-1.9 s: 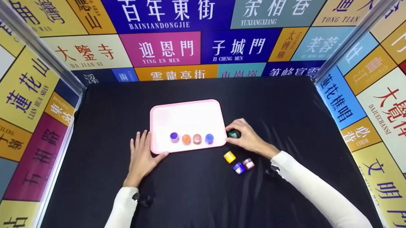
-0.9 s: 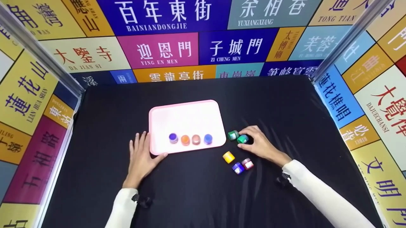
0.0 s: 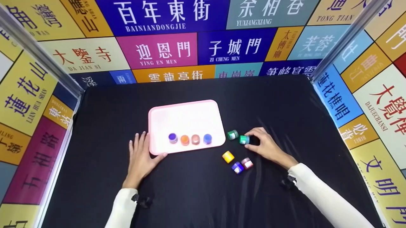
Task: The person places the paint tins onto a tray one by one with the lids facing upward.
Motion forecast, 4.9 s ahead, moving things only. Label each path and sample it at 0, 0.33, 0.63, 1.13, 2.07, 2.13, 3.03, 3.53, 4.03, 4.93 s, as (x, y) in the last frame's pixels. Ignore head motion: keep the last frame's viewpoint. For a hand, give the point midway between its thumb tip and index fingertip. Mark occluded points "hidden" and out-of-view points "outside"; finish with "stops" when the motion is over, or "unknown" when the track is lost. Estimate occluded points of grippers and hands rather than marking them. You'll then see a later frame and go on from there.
light green paint tin: (244, 140) (246, 139) (248, 138) (244, 132) (234, 125) (232, 125) (218, 125) (207, 127) (197, 128) (182, 129)
right hand: (249, 138) (251, 138) (251, 136) (246, 130) (236, 122) (235, 122) (219, 123) (210, 125) (200, 127) (185, 127)

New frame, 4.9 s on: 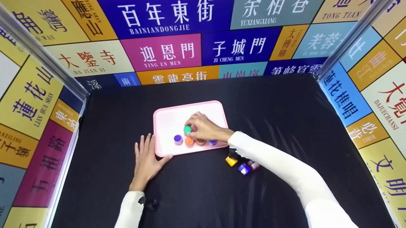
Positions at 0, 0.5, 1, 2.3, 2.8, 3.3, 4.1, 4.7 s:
right hand: (190, 129) (190, 128) (202, 124) (232, 127) (240, 132) stops

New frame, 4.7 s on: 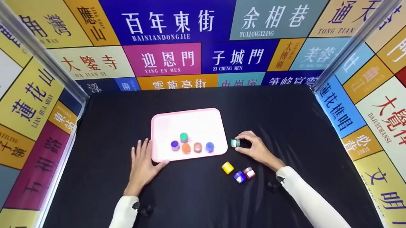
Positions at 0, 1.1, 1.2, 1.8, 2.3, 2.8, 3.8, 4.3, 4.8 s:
dark green paint tin: (235, 143) (235, 140) (235, 139) (229, 136) (222, 135) (214, 133) (203, 135) (199, 136) (197, 137)
right hand: (239, 142) (240, 140) (240, 139) (233, 135) (225, 134) (218, 132) (206, 133) (202, 134) (202, 134)

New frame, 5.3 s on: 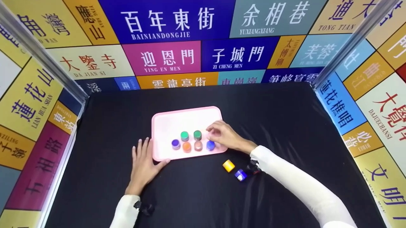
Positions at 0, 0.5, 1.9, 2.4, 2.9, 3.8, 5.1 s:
red paint tin: (254, 170) (254, 170) (254, 170) (254, 170) (254, 170) (256, 170) (249, 157)
right hand: (212, 131) (220, 133) (237, 152) (241, 158) (248, 162) (256, 165) (252, 156)

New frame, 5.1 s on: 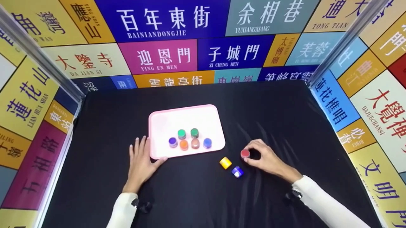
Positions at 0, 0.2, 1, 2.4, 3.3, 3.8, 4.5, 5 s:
red paint tin: (245, 154) (243, 151) (230, 141) (206, 132) stops
right hand: (248, 153) (246, 150) (233, 140) (208, 130) (216, 132) (224, 143) (228, 157) (227, 162)

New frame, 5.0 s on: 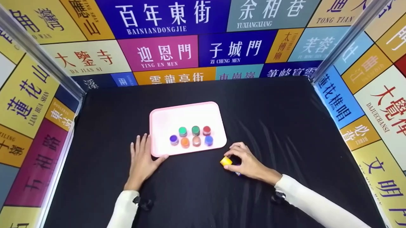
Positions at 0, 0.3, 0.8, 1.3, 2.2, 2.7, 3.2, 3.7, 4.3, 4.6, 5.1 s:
yellow paint tin: (226, 161) (225, 163) (225, 151) (223, 137) (210, 119) (201, 119) (192, 121) (188, 120) stops
right hand: (228, 159) (227, 161) (228, 150) (226, 135) (212, 118) (204, 117) (196, 119) (191, 119) (197, 117) (205, 119) (213, 128)

